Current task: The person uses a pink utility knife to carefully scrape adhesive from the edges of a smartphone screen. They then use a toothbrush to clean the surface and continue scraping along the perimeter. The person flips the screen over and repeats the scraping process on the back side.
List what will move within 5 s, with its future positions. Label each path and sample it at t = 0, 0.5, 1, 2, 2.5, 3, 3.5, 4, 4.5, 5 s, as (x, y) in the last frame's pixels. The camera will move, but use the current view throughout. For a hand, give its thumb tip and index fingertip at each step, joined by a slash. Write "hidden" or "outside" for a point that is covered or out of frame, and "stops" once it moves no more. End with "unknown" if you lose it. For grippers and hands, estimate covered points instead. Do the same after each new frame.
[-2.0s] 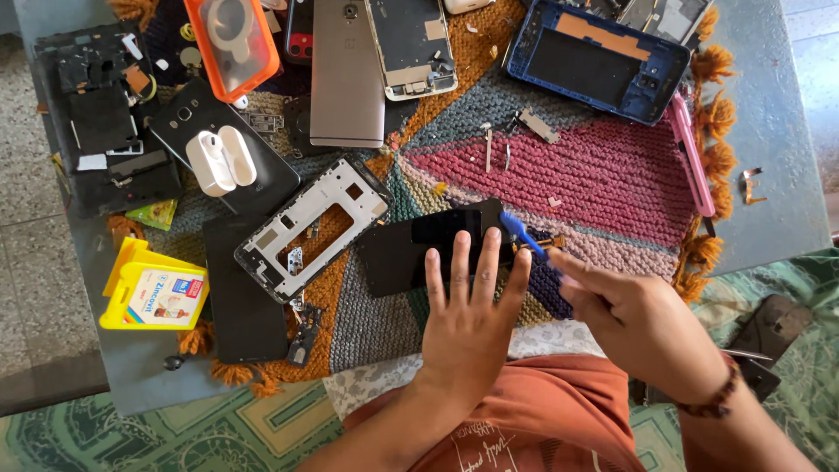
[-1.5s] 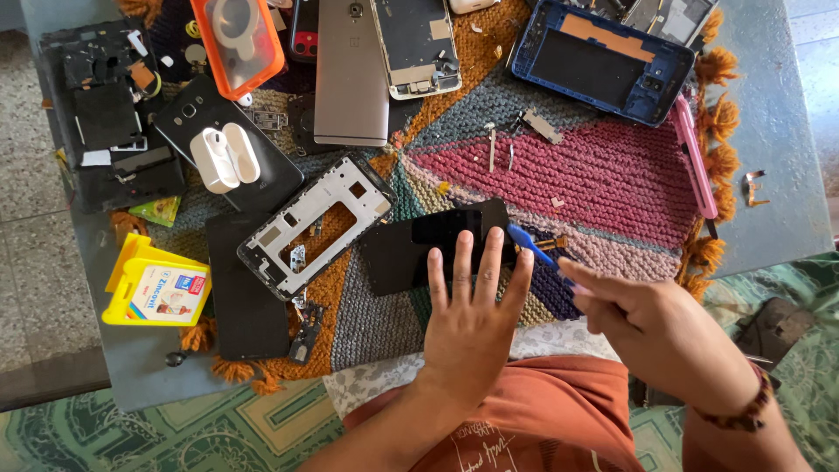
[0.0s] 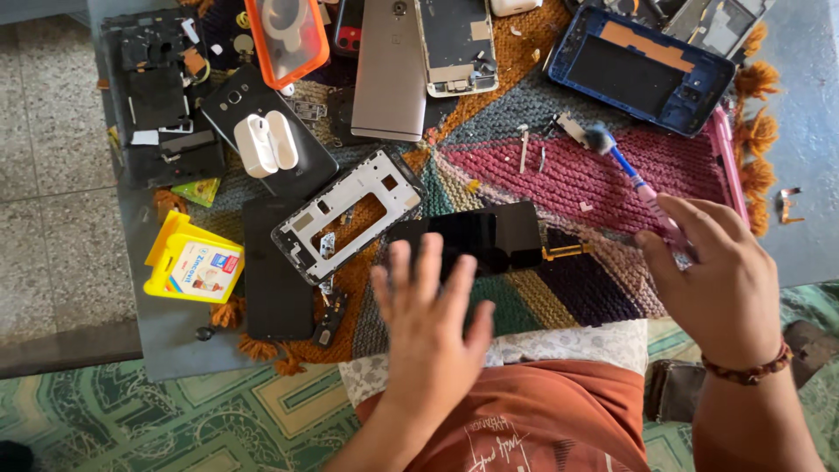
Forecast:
blue and pink toothbrush: (649, 197) (638, 203) (638, 203) (634, 193) (652, 208) (665, 233) (619, 267) (621, 260) (654, 282) (643, 296)
black smartphone screen with flex cable: (465, 243) (497, 243) (514, 237) (495, 239) (490, 244) stops
left hand: (488, 307)/(467, 261) (496, 325)/(487, 281) (493, 322)/(480, 293) (490, 287)/(483, 280) (571, 313)/(582, 254) (543, 314)/(579, 254) (556, 313)/(584, 254) (563, 304)/(585, 254) (554, 311)/(587, 255) (560, 310)/(591, 265)
right hand: (646, 237)/(669, 202) (579, 235)/(591, 204) (423, 236)/(419, 225) (614, 207)/(626, 196) (649, 214)/(661, 198) (665, 238)/(675, 217) (621, 296)/(619, 257) (620, 288)/(619, 254) (655, 310)/(656, 268) (638, 319)/(632, 284)

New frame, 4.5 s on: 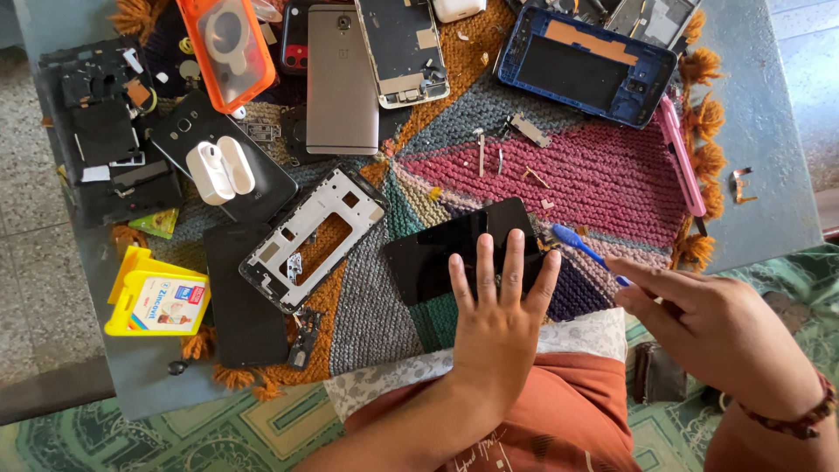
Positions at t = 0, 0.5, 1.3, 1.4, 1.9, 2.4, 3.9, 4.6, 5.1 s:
blue and pink toothbrush: (616, 274) (606, 289) (639, 212) (625, 209) (619, 213) stops
pink utility knife: (682, 156) (682, 156) (682, 156) (682, 156) (682, 156) (664, 217) (627, 313) stops
left hand: (525, 310)/(550, 253) (530, 309)/(555, 263) (529, 304)/(557, 242) (525, 303)/(554, 244) (518, 306)/(550, 246) (526, 300)/(551, 246) (529, 304)/(528, 252) stops
right hand: (620, 300)/(618, 259) (604, 311)/(595, 278) (632, 228)/(637, 194) (634, 229)/(642, 200) (663, 198)/(686, 170) (680, 238)/(677, 222) (570, 277)/(592, 277) stops

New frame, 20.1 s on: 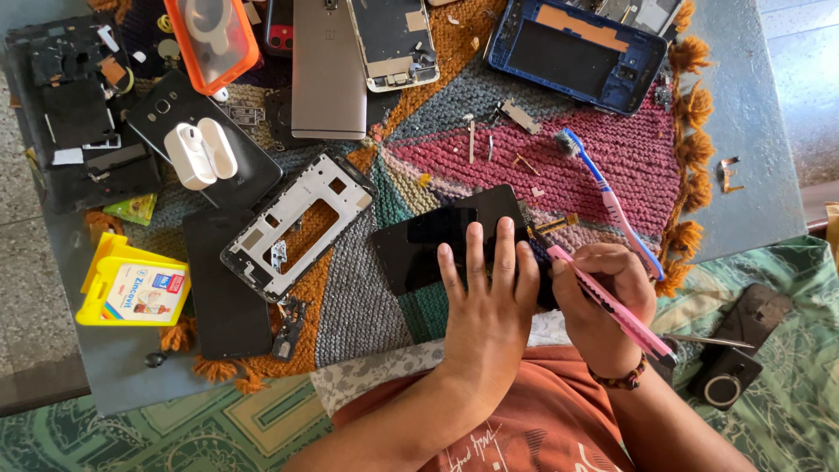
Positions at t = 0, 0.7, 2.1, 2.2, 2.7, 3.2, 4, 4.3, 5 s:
pink utility knife: (608, 302) (660, 298) (611, 314) (610, 314) (604, 314) (607, 314) (594, 311) (600, 315) (592, 320)
left hand: (517, 294)/(519, 242) (520, 288)/(522, 239) (534, 290)/(551, 224) (535, 288)/(550, 223) (536, 287)/(550, 222) (539, 284)/(550, 222) (540, 286)/(551, 223) (539, 284)/(548, 223) (530, 285)/(519, 226)
right hand: (560, 265)/(582, 267) (605, 260)/(623, 260) (570, 267)/(588, 271) (570, 269)/(587, 271) (565, 268)/(582, 268) (569, 268)/(584, 270) (562, 266)/(578, 270) (563, 267)/(578, 273) (552, 280)/(568, 283)

